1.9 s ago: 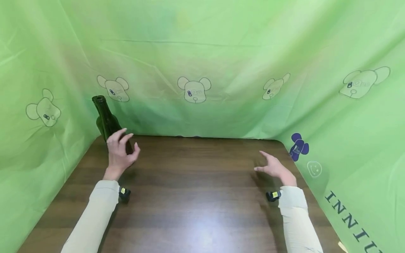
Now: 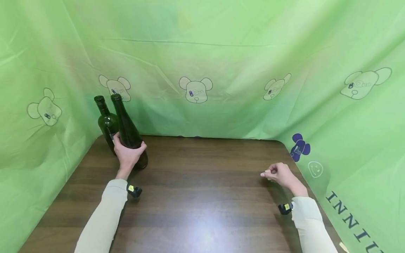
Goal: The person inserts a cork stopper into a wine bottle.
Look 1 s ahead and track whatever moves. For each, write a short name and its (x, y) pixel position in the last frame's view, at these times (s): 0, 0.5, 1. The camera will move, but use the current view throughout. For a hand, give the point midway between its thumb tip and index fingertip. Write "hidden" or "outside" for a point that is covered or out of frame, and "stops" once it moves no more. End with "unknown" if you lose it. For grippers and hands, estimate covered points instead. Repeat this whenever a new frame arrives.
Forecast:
tall slender green bottle: (130, 135) (166, 134) (192, 137)
beige cork stopper: (267, 172) (246, 142) (227, 114)
left hand: (136, 136) (172, 137) (198, 141)
right hand: (270, 176) (247, 145) (226, 116)

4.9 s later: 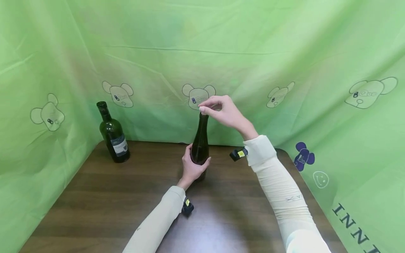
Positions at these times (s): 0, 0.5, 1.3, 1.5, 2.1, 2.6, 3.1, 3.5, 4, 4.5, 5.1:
right hand: (204, 108) (199, 113) (204, 117) stops

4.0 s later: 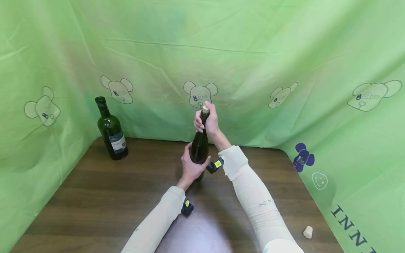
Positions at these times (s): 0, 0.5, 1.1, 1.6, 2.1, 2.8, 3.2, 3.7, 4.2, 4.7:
tall slender green bottle: (199, 147) (200, 147) (200, 147) (200, 147) (200, 147) (200, 147) (200, 148) (200, 147) (201, 147) (210, 149)
beige cork stopper: (206, 110) (206, 109) (205, 111) (206, 110) (206, 109) (205, 110) (205, 110) (206, 110) (208, 109) (221, 111)
left hand: (206, 150) (207, 150) (206, 150) (206, 150) (206, 150) (207, 150) (207, 150) (207, 150) (209, 153) (204, 159)
right hand: (208, 112) (208, 112) (206, 113) (208, 114) (209, 113) (206, 114) (207, 114) (207, 114) (203, 119) (214, 125)

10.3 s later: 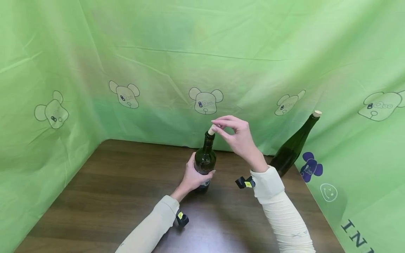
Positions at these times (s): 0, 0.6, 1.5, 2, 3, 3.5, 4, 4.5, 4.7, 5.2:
right hand: (216, 127) (214, 128) (212, 131) (212, 131) (212, 133) (212, 132) (211, 130) (207, 133) (207, 137) (212, 137)

